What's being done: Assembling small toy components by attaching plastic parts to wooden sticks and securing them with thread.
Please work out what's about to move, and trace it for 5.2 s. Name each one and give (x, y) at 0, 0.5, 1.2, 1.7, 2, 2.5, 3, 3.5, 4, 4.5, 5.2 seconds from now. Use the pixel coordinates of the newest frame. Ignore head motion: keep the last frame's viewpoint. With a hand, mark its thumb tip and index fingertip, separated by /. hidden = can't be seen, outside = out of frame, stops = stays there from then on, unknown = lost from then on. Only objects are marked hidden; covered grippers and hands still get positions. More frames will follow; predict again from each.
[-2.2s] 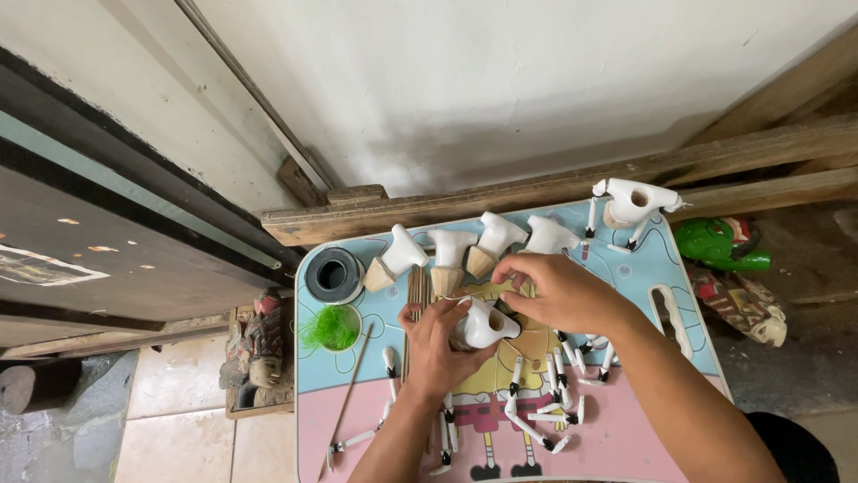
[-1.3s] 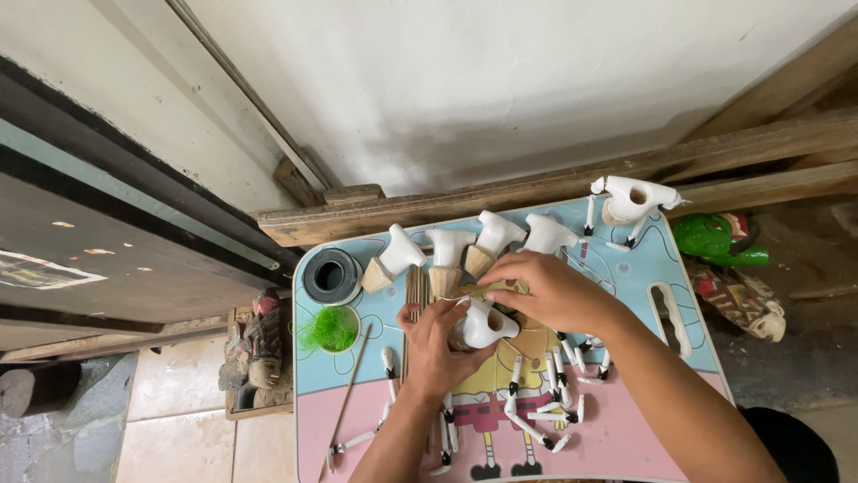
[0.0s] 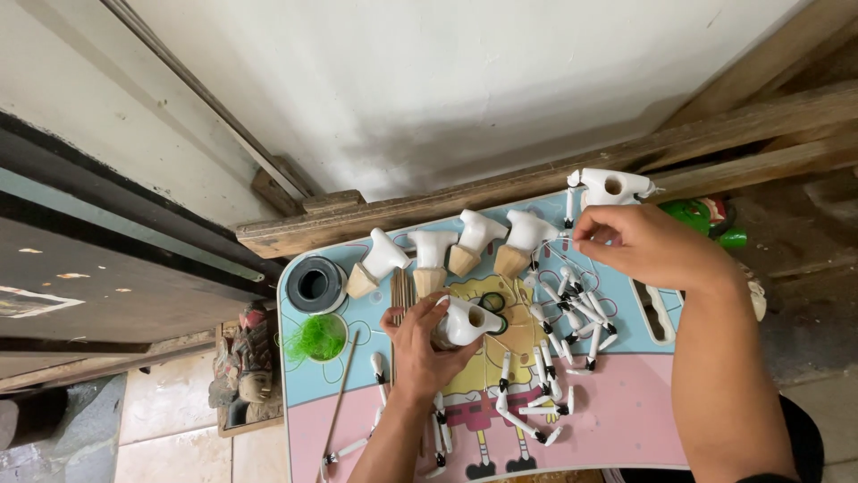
white puppet torso with wooden base: (464, 323) (464, 323) (464, 324) (464, 322) (462, 321) (463, 322) (463, 322) (461, 322) (459, 321) (458, 320) (434, 315)
bunch of short white strings: (547, 252) (547, 252) (547, 252) (546, 246) (558, 251) (565, 225) (601, 166) (611, 180) (573, 223) (598, 264) (598, 264)
left hand: (484, 335)/(445, 307) (483, 335)/(445, 306) (481, 335)/(445, 309) (477, 325)/(445, 301) (479, 328)/(445, 302) (482, 334)/(443, 306) (481, 334)/(442, 307) (481, 336)/(440, 308) (478, 334)/(437, 306) (479, 334)/(438, 304) (457, 318)/(403, 303)
right hand: (579, 248)/(578, 249) (587, 256)/(583, 256) (580, 251)/(581, 266) (559, 252)/(569, 259) (569, 253)/(576, 265) (585, 236)/(586, 239) (605, 194)/(610, 187) (608, 195)/(609, 183) (589, 228)/(583, 226) (598, 258)/(592, 242) (505, 347)/(511, 337)

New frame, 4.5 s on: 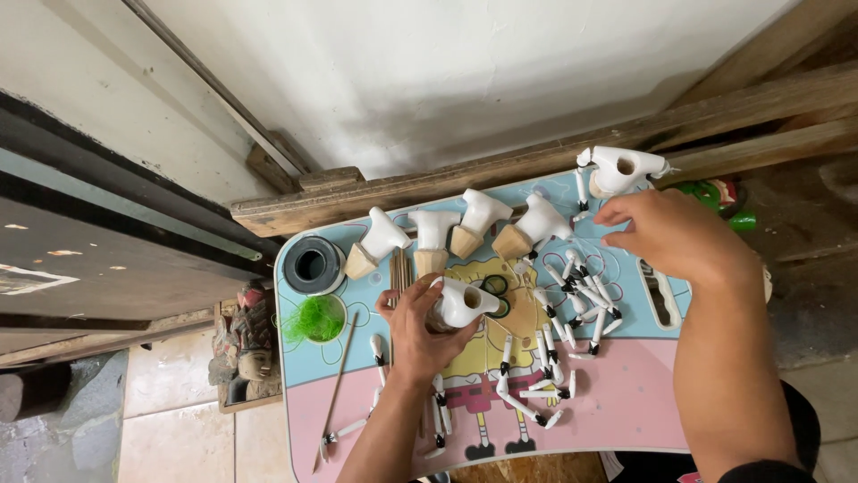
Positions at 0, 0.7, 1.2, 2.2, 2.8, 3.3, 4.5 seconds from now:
white puppet torso with wooden base: (461, 303) (437, 298) (432, 296) (435, 297) (433, 296) (439, 296) (469, 303)
short white string piece: (527, 278) (520, 276) (515, 275) (559, 243) (607, 220) hidden hidden
left hand: (482, 317)/(441, 286) (460, 301)/(405, 285) (458, 299)/(399, 283) (459, 299)/(401, 284) (456, 300)/(401, 288) (460, 305)/(408, 285) (491, 314)/(455, 272)
right hand: (608, 241)/(602, 225) (508, 330)/(514, 321) (510, 315)/(516, 316) (556, 240)/(560, 244) (623, 211)/(627, 199) (574, 245)/(581, 225) (521, 286)/(515, 262)

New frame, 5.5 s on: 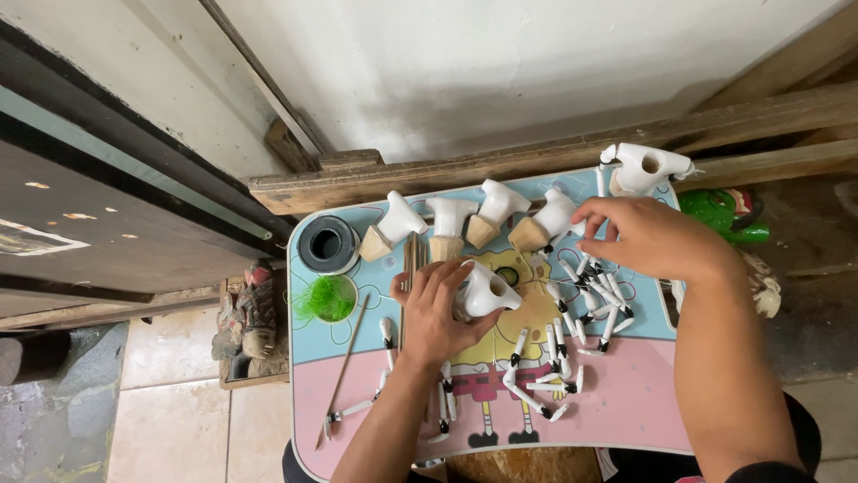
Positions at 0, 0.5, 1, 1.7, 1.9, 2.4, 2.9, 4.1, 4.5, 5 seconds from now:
black spool of white thread: (327, 244) (327, 244) (327, 244) (327, 244) (327, 244) (331, 241) (331, 243) (443, 231) (400, 211) (321, 202)
left hand: (504, 304)/(469, 270) (501, 309)/(475, 258) (494, 304)/(477, 261) (449, 293)/(459, 283) (431, 287)/(444, 278) (365, 249)/(339, 214) (360, 274)/(319, 213) (472, 277)/(410, 184) (435, 248)/(367, 174) (308, 228)/(286, 179)
right hand: (582, 245)/(575, 228) (563, 258)/(555, 244) (563, 260)/(556, 244) (569, 259)/(563, 241) (570, 259)/(563, 240) (565, 260)/(556, 237) (563, 262)/(554, 243) (492, 288)/(467, 252) (512, 261)/(499, 264) (604, 168)/(590, 159)

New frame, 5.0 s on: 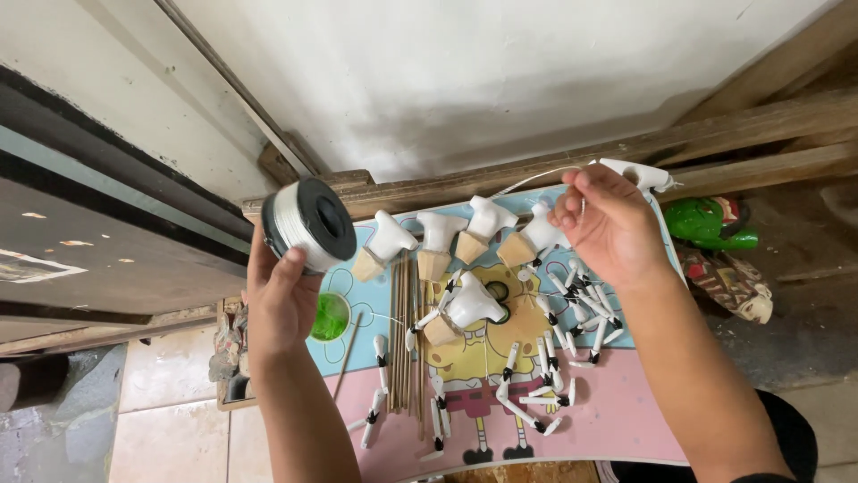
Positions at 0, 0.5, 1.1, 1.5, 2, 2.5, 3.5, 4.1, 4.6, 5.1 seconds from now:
black spool of white thread: (310, 224) (379, 251) (429, 253) (340, 245) (304, 237) (300, 266) (310, 268) stops
left hand: (297, 251)/(275, 203) (392, 277)/(361, 219) (456, 298)/(398, 212) (320, 275)/(317, 214) (324, 246)/(273, 213) (327, 287)/(286, 246) (420, 292)/(408, 287) (486, 347)/(453, 289) (490, 337)/(454, 277) (485, 329)/(448, 286)
right hand: (583, 184)/(569, 176) (644, 182)/(631, 178) (502, 307)/(477, 310) (580, 196)/(558, 193) (606, 185)/(585, 185) (570, 206)/(546, 210) (549, 208)/(542, 205) (538, 226)/(540, 214) (524, 244)/(544, 207) (471, 318)/(486, 297)

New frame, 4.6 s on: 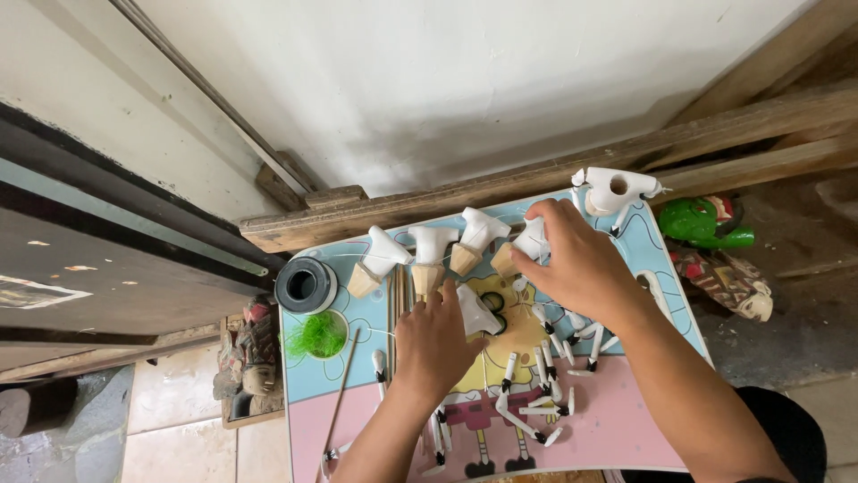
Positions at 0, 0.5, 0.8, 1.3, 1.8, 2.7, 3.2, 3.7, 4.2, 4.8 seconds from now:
white puppet torso with wooden base: (472, 314) (470, 311) (468, 313) (458, 312) (458, 305) (462, 300) (471, 295) (478, 290) (474, 290) (467, 291)
left hand: (487, 347)/(449, 288) (482, 339)/(444, 297) (478, 344)/(444, 298) (468, 340)/(442, 283) (465, 325)/(445, 272) (475, 328)/(462, 263) (494, 332)/(469, 254) (486, 305)/(475, 251) (479, 306)/(471, 250) (468, 309)/(466, 252)
right hand: (514, 255)/(533, 217) (466, 329)/(481, 308) (454, 341)/(475, 312) (459, 338)/(471, 306) (462, 335)/(462, 292) (475, 327)/(464, 289) (480, 316)/(466, 277) (476, 316)/(466, 267) (498, 254)/(482, 244) (515, 224)/(499, 220)

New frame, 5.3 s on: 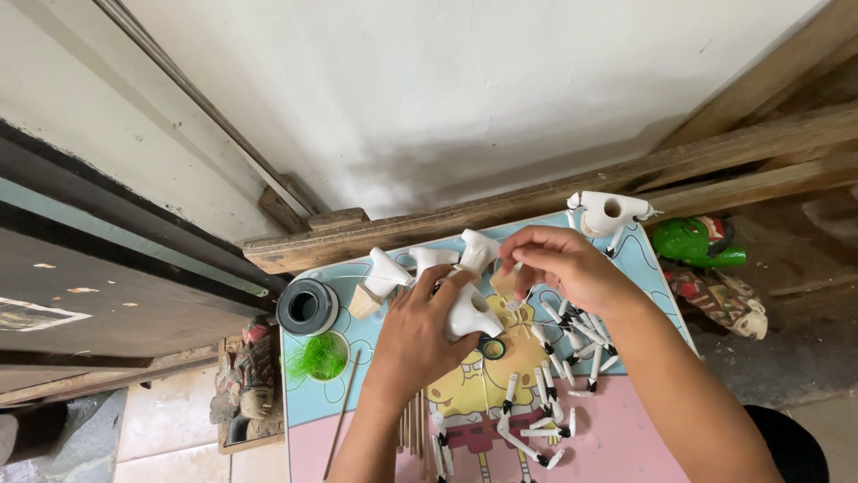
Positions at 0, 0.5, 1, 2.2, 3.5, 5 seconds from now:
white puppet torso with wooden base: (471, 315) (474, 324) (471, 323) (470, 323) (495, 357) (497, 365)
left hand: (472, 336)/(472, 276) (479, 349)/(481, 285) (476, 349)/(480, 285) (473, 347)/(479, 284) (496, 385)/(511, 316) (498, 392)/(512, 323)
right hand: (521, 255)/(496, 252) (512, 254)/(497, 261) (518, 243)/(512, 238) (507, 251)/(504, 250) (498, 296)/(478, 297) (495, 308)/(485, 304)

